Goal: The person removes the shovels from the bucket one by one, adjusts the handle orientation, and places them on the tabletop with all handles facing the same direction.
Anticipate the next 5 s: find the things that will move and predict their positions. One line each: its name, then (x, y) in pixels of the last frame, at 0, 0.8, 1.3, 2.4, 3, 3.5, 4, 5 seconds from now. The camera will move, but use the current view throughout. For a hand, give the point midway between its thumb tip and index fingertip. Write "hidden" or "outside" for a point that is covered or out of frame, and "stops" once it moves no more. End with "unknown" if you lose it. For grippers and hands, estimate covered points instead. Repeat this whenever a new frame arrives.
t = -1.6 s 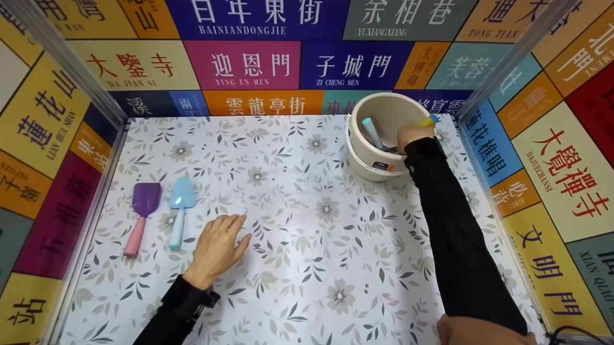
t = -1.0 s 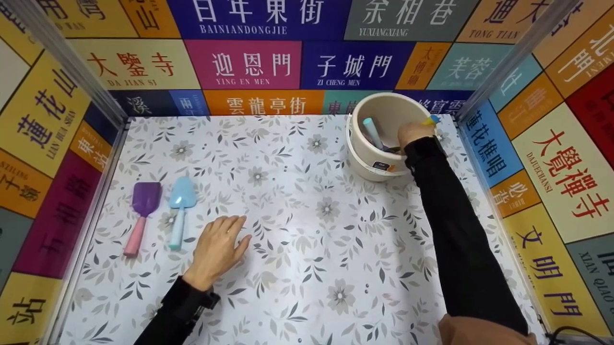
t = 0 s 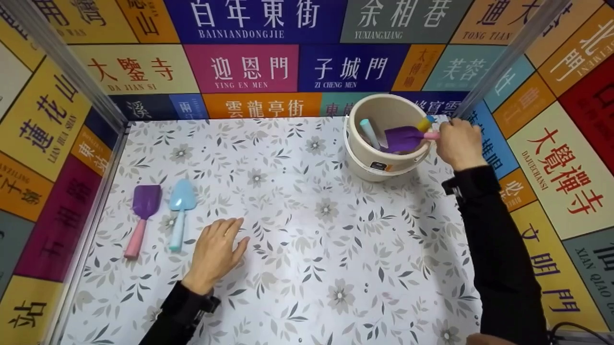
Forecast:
purple shovel with pink handle: (411, 138) (427, 149) (416, 168) (357, 184) (322, 196) (319, 196) (313, 197) (311, 195)
left hand: (251, 224) (249, 222) (248, 221) (291, 187) (311, 184) (308, 186) (303, 184) (305, 177)
right hand: (448, 133) (454, 161) (439, 181) (380, 189) (349, 198) (344, 199) (344, 211) (338, 210)

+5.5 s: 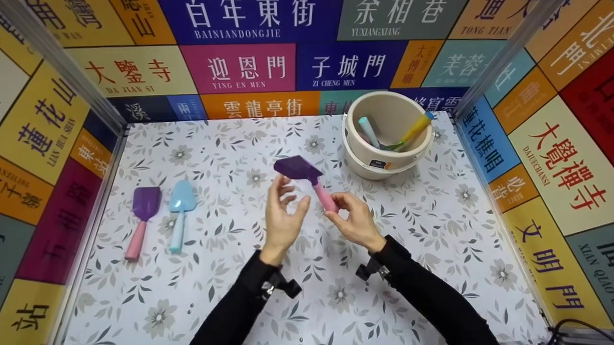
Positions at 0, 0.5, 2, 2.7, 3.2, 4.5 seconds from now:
purple shovel with pink handle: (309, 178) (302, 177) (274, 175) (230, 193) (221, 201) (220, 204)
left hand: (301, 180) (318, 186) (286, 188) (239, 206) (230, 212) (227, 215)
right hand: (333, 203) (324, 205) (357, 208) (390, 218) (397, 220) (399, 221)

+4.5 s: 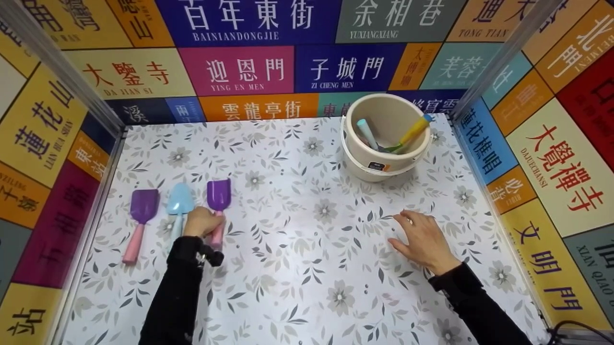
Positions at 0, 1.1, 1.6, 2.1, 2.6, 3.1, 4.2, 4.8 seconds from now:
green trowel with yellow handle: (412, 134) (412, 134) (412, 134) (412, 134) (412, 134) (412, 134) (396, 147) (395, 149)
left hand: (225, 217) (225, 213) (234, 199) (253, 220) (252, 229) (251, 231) stops
right hand: (398, 224) (400, 223) (399, 222) (399, 220) (402, 215) (419, 164) (407, 129) (410, 130)

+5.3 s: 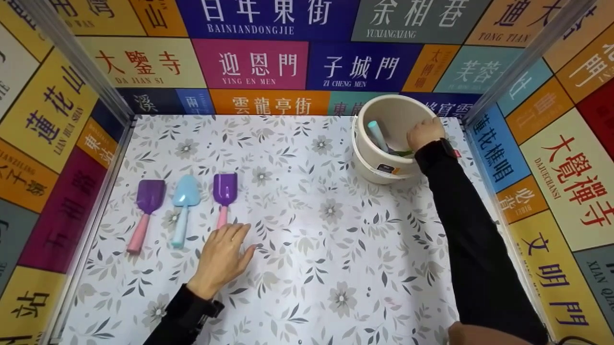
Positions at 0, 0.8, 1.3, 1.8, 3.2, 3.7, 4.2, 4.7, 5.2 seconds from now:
green trowel with yellow handle: (407, 151) (417, 149) (427, 135) (423, 149) (378, 201) (354, 212) (339, 216) (332, 216) (318, 217)
left hand: (258, 231) (258, 231) (256, 231) (258, 232) (291, 199) (329, 195) (325, 200) (317, 196) (313, 196)
right hand: (421, 134) (436, 132) (450, 124) (457, 151) (411, 201) (386, 209) (370, 210) (372, 219) (356, 231)

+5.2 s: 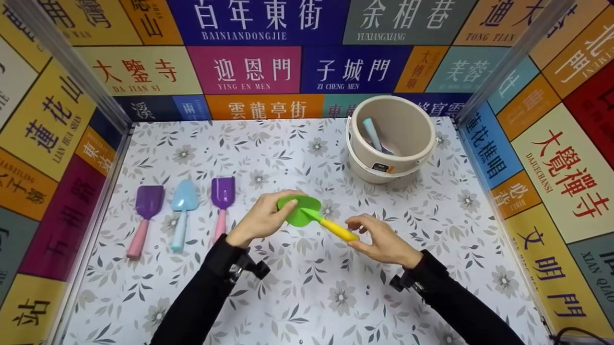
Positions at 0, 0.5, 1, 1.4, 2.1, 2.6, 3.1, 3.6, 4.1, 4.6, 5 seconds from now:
green trowel with yellow handle: (315, 216) (314, 216) (314, 213) (321, 193) (302, 189) (298, 191) (296, 187) (285, 174) (269, 179) (260, 187) (256, 195)
left hand: (309, 196) (309, 198) (307, 193) (293, 176) (320, 193) (319, 191) (319, 189) (301, 183) (282, 193) (273, 199) (267, 207)
right hand: (353, 229) (345, 232) (346, 228) (350, 211) (332, 203) (327, 205) (326, 205) (351, 211) (378, 217) (386, 220) (387, 222)

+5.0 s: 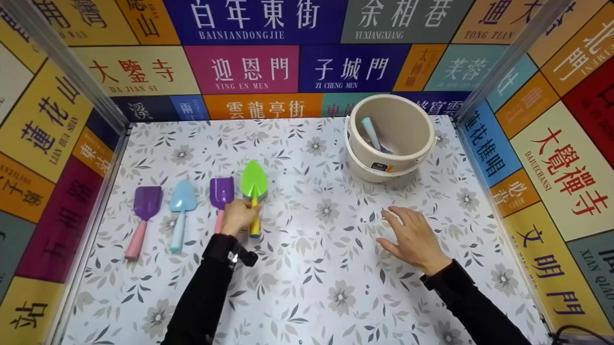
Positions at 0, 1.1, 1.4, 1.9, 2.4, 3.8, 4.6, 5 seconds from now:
left hand: (266, 207) (265, 212) (266, 215) (265, 216) (263, 212) (245, 221) stops
right hand: (386, 222) (385, 222) (385, 223) (385, 224) (387, 223) (394, 211) (397, 126) (382, 131)

